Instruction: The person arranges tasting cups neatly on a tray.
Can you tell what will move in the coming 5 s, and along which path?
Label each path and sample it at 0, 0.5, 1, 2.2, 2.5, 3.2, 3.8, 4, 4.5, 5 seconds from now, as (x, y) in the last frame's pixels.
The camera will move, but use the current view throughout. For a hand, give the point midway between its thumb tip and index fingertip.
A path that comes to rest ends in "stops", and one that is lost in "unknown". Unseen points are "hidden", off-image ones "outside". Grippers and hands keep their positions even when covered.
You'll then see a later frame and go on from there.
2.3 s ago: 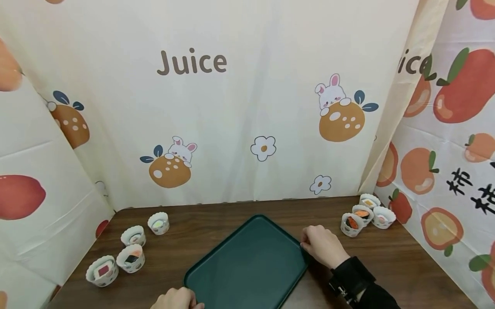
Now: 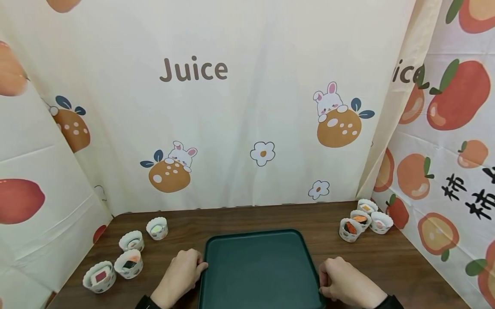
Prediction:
paper cup with green-centered sushi: (157, 228) (157, 228) (157, 228) (158, 227) (160, 226) (177, 226) (206, 242) (218, 250) (237, 264) (246, 274)
left hand: (202, 272) (186, 247) (161, 226) (156, 228) (159, 226) (178, 227) (211, 245) (223, 253) (244, 269) (251, 278)
right hand: (325, 294) (318, 286) (317, 285) (317, 281) (318, 279) (313, 273) (299, 254) (288, 253) (266, 261) (259, 269)

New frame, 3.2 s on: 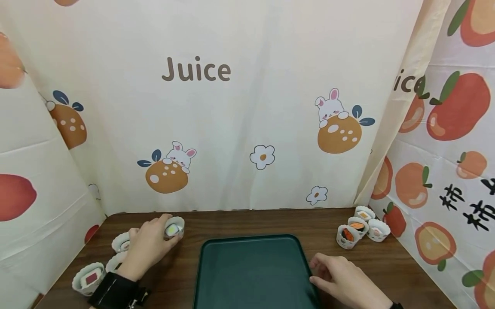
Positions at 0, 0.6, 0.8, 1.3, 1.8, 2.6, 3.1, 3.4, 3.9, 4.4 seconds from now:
paper cup with green-centered sushi: (173, 228) (204, 246) (216, 253) (235, 269) (244, 279) (248, 280) (252, 278) (254, 278) stops
left hand: (174, 229) (208, 249) (221, 257) (241, 274) (249, 284) stops
right hand: (311, 279) (298, 260) (287, 258) (265, 266) (257, 274) (251, 283) stops

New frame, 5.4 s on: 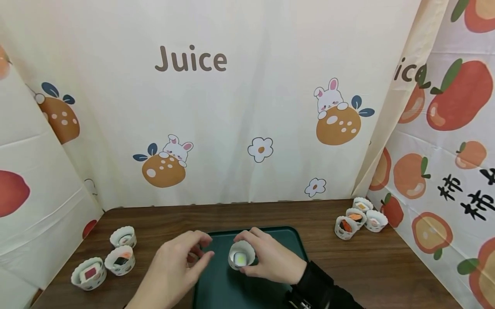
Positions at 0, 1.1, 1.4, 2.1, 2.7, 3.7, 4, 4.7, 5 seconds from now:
paper cup with green-centered sushi: (241, 256) (215, 242) stops
left hand: (212, 254) (190, 240) (189, 239) (193, 240) (197, 243) (154, 248) (103, 251) (87, 270) (88, 274)
right hand: (236, 258) (211, 244) (209, 243) (214, 239) (238, 237) (268, 262) (271, 263) (273, 264) (276, 262)

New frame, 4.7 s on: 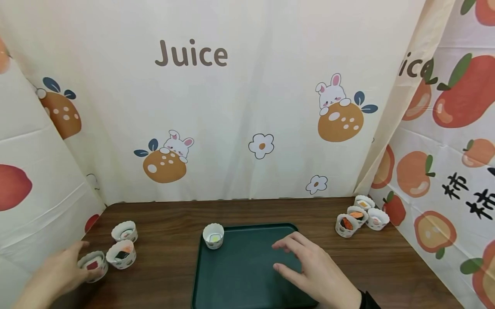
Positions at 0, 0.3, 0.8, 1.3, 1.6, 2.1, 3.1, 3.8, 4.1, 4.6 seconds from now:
paper cup with red-centered sushi: (92, 267) (93, 267) (93, 267) (90, 266) (84, 262) (97, 250) (194, 244) (240, 257) (249, 265) (255, 266)
left hand: (89, 263) (89, 268) (88, 269) (86, 268) (83, 265) (101, 250) (197, 246) (246, 263) (254, 268) (260, 270)
right hand: (272, 261) (274, 259) (276, 259) (276, 258) (277, 257) (279, 255) (279, 253) (270, 261) (266, 265) (260, 270)

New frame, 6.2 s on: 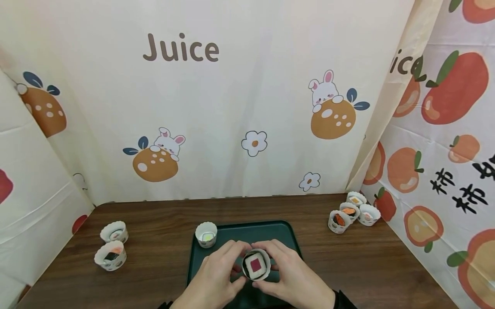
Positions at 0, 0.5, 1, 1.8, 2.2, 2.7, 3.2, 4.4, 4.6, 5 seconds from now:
paper cup with red-centered sushi: (256, 264) (255, 259) (243, 241) (232, 234) stops
left hand: (250, 268) (237, 256) (197, 231) (186, 222) (186, 222) (186, 223) (189, 225) (202, 241) (197, 241) (171, 231)
right hand: (251, 268) (249, 260) (238, 243) (227, 236) (227, 234) (226, 234) (235, 230) (271, 234) (274, 239) (275, 246)

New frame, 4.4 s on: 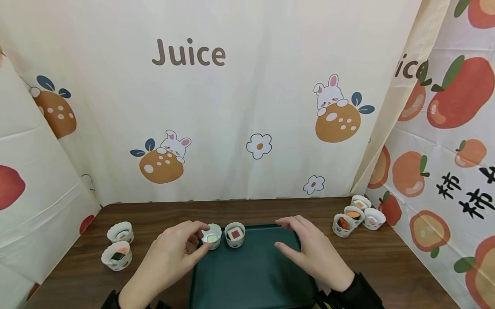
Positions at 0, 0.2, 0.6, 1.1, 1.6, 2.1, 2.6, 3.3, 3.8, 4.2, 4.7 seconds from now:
paper cup with seaweed-wrapped salmon sushi: (117, 256) (117, 256) (117, 256) (117, 256) (117, 256) (118, 254) (117, 258) (126, 250) (165, 243) (200, 247) (239, 251)
left hand: (208, 242) (203, 242) (176, 232) (128, 232) (116, 247) (116, 257) (116, 261) (124, 248) (166, 243) (203, 250) (244, 255)
right hand: (276, 236) (278, 241) (279, 248) (285, 246) (285, 247) (286, 248) (287, 248) (287, 247) (288, 246) (287, 247) (284, 249)

